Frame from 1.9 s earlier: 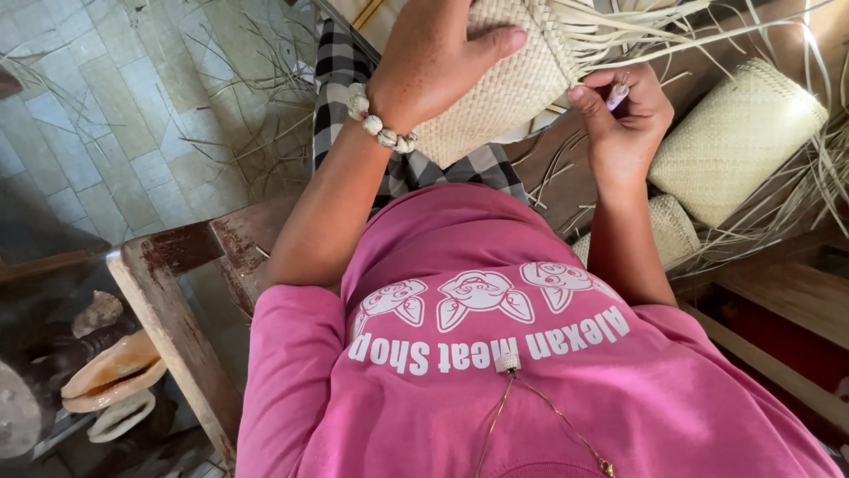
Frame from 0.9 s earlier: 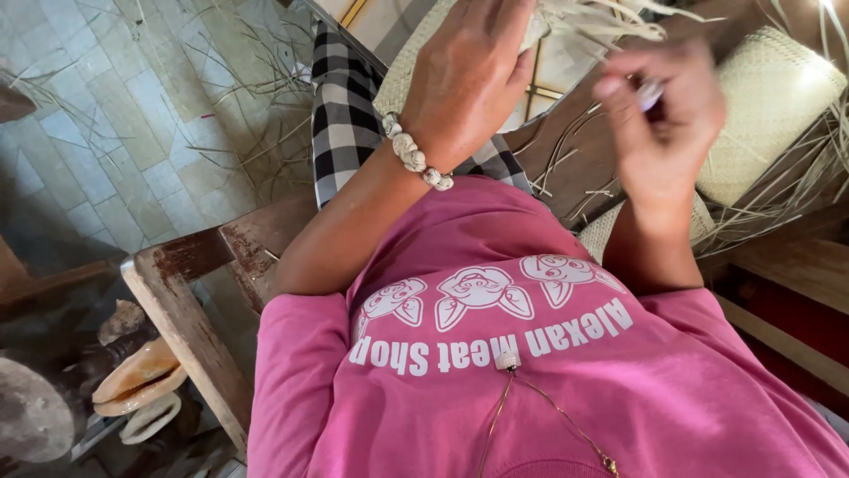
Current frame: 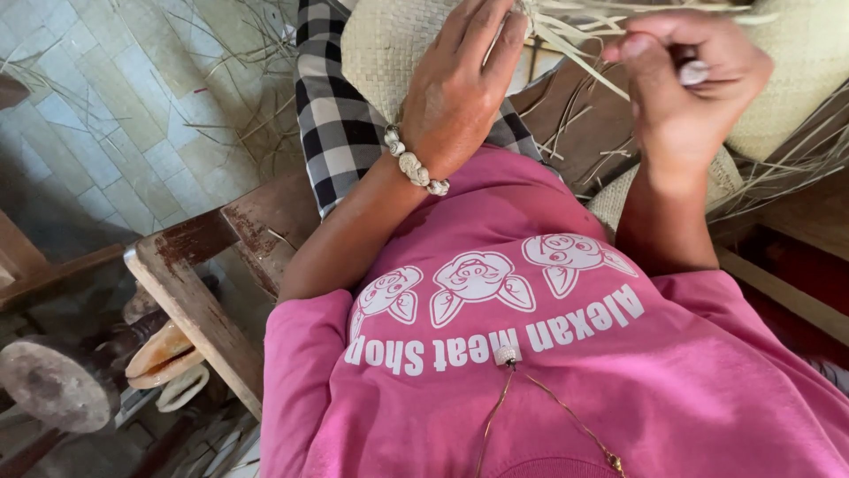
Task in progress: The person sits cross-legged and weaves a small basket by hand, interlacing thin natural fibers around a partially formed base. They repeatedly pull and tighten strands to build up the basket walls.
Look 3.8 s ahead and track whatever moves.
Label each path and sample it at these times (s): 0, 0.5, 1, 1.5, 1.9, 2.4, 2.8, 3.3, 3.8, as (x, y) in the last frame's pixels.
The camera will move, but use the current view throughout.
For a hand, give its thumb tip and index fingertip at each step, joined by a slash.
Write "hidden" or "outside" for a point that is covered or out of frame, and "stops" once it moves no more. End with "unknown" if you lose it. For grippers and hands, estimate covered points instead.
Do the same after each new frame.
partly woven straw basket with loose strands: (418, 46) (412, 61) (411, 60) (406, 62) (406, 62) (404, 64) (402, 61) (410, 58) (411, 58)
small lilac-handled weaving tool: (691, 70) (613, 54) (598, 40) (618, 67) (610, 52) (611, 35) (772, 58) (658, 62) (618, 65)
left hand: (495, 36)/(519, 12) (504, 54)/(515, 34) (501, 58)/(516, 26) (494, 65)/(511, 15) (505, 65)/(510, 24) (536, 36)/(564, 22) (509, 32)/(513, 46) (523, 22)/(532, 11) (536, 10)/(529, 35)
right hand: (632, 30)/(636, 28) (573, 34)/(571, 49) (570, 44)/(576, 50) (596, 68)/(595, 76) (561, 37)/(570, 61) (564, 39)/(596, 57) (678, 73)/(703, 77) (590, 84)/(604, 47) (559, 89)/(573, 68)

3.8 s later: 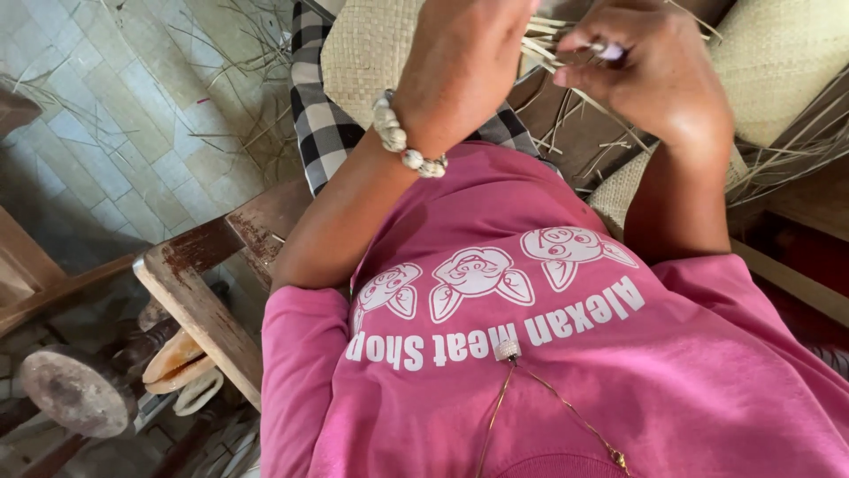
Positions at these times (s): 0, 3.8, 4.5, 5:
partly woven straw basket with loose strands: (398, 53) (395, 83) (404, 93) (384, 75)
right hand: (549, 77)/(562, 55) (521, 66)/(526, 59) (520, 63)/(514, 69) (520, 61)/(513, 63)

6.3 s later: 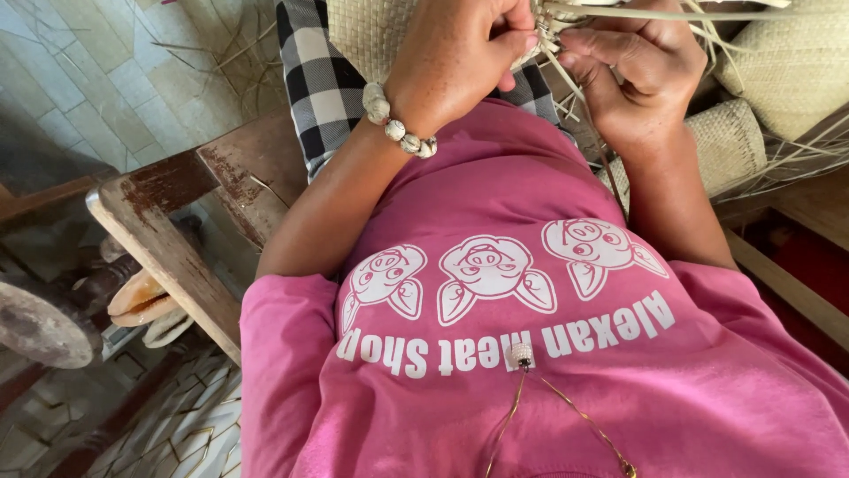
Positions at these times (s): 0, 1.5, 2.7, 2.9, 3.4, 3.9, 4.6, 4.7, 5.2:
partly woven straw basket with loose strands: (405, 27) (441, 14) (445, 18) (440, 12) (439, 17) (438, 18) (438, 14) (431, 17) (434, 29)
left hand: (531, 33)/(514, 55) (543, 21)/(502, 24) (568, 8)/(569, 14) (569, 10)/(578, 1) (572, 24)/outside (579, 25)/outside outside outside/(570, 1) (570, 14)/(570, 18)
right hand: (566, 41)/(569, 39) (674, 26)/(666, 10) outside (674, 22)/(672, 24) (647, 16)/(635, 24) (657, 12)/(645, 12) (788, 4)/(757, 55) (708, 36)/(651, 6) (616, 23)/(604, 31)

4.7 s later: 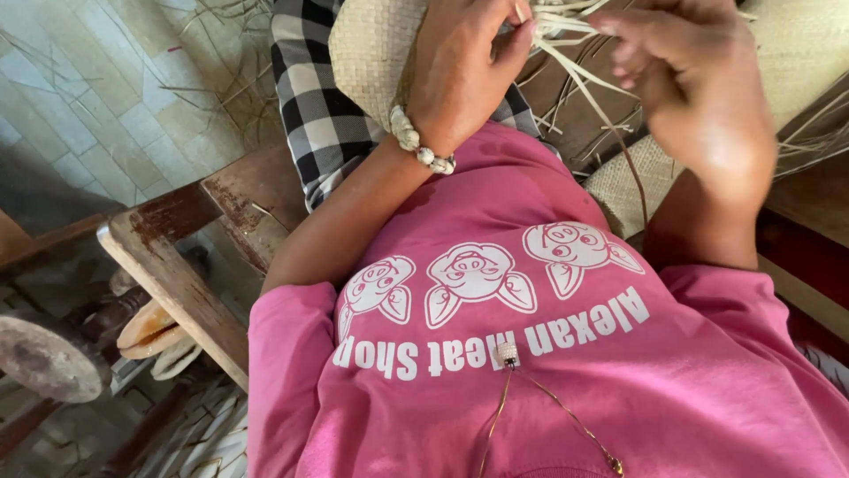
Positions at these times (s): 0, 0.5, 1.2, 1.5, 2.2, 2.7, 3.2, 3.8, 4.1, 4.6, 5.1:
partly woven straw basket with loose strands: (401, 50) (407, 60) (404, 60) (403, 60) (397, 59) (399, 59) (395, 47) outside outside outside outside
small lilac-handled weaving tool: hidden hidden hidden hidden hidden hidden (548, 49) (567, 54) (579, 57) (605, 64) (613, 61)
left hand: (530, 22)/(522, 29) (527, 39)/(527, 43) (531, 42)/(526, 42) (532, 40)/(520, 47) (521, 39)/(508, 40) (511, 40)/(503, 43) (509, 34)/(503, 37) (583, 30)/(567, 37) (674, 66)/(672, 69) (545, 45)/(536, 65) (554, 41)/(544, 54)
right hand: (651, 50)/(595, 29) (570, 44)/(560, 52) (579, 36)/(575, 52) (581, 41)/(588, 56) (552, 31)/(556, 47) (534, 37)/(543, 46) (555, 51)/(560, 47) (563, 48)/(562, 38) (597, 17)/outside (652, 5)/outside (613, 19)/(630, 13)

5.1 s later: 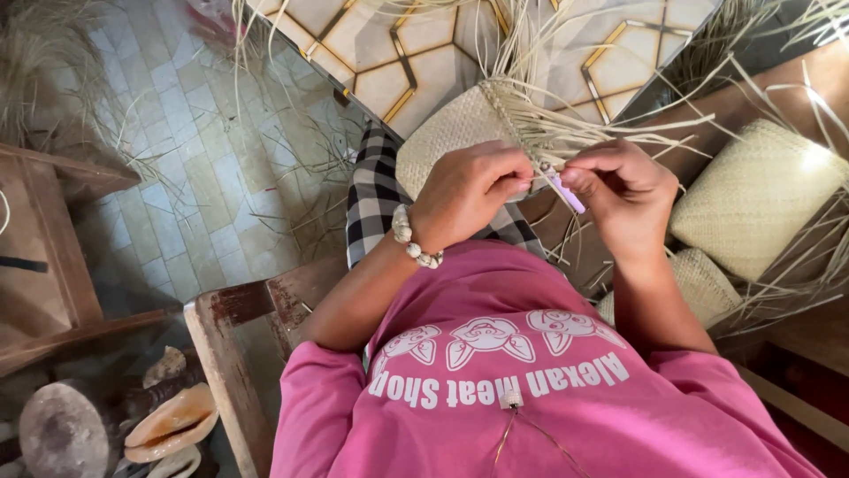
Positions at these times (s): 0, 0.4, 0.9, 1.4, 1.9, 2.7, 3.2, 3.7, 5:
partly woven straw basket with loose strands: (458, 143) (472, 138) (462, 155) (452, 162) (451, 165) (453, 171) (451, 173) stops
small lilac-handled weaving tool: (564, 191) (567, 185) (554, 174) (544, 171) (542, 176) (541, 182) (539, 184) (540, 184) hidden
left hand: (529, 179)/(523, 184) (524, 161)/(524, 160) (538, 166)/(544, 164) (520, 167)/(518, 171) (514, 169)/(511, 174) (513, 175)/(511, 180) (512, 177)/(510, 180) (516, 178)/(512, 180) (520, 180)/(517, 180)
right hand: (560, 171)/(568, 168) (588, 153)/(589, 150) (552, 179)/(562, 174) (553, 178)/(553, 171) (550, 175)/(547, 172) (547, 179)/(544, 175) (545, 182)/(540, 177) stops

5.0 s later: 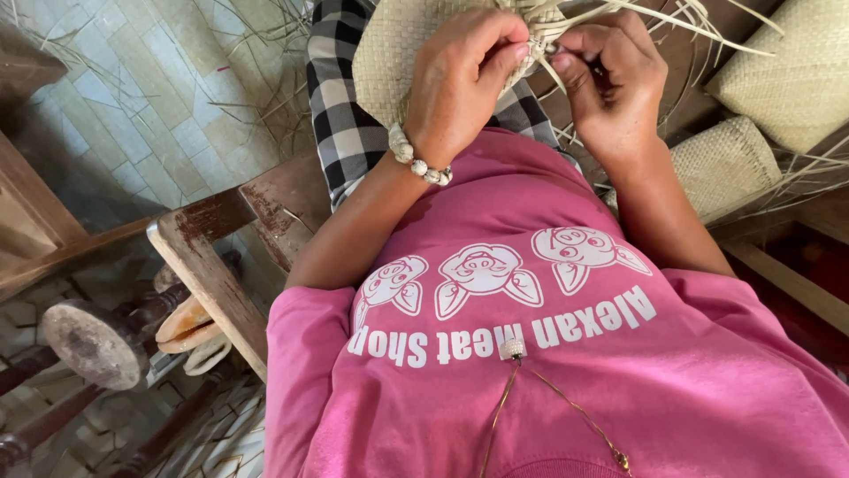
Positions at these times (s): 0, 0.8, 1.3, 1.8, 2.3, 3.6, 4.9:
partly woven straw basket with loose strands: (427, 53) (422, 58) (430, 61) (460, 91) (466, 89) (469, 80) (435, 66)
small lilac-handled weaving tool: hidden (577, 66) (585, 62) hidden hidden hidden (720, 63)
left hand: (526, 49)/(520, 52) (541, 55)/(527, 18) (535, 45)/(525, 29) (506, 29)/(527, 23) (552, 61)/(526, 41) (545, 62)/(540, 30) (511, 77)/(532, 41)
right hand: (555, 49)/(562, 46) (551, 55)/(557, 51) (556, 47)/(557, 41) (631, 38)/(604, 16) (685, 10)/(676, 35) outside/(729, 49) outside/(785, 24)

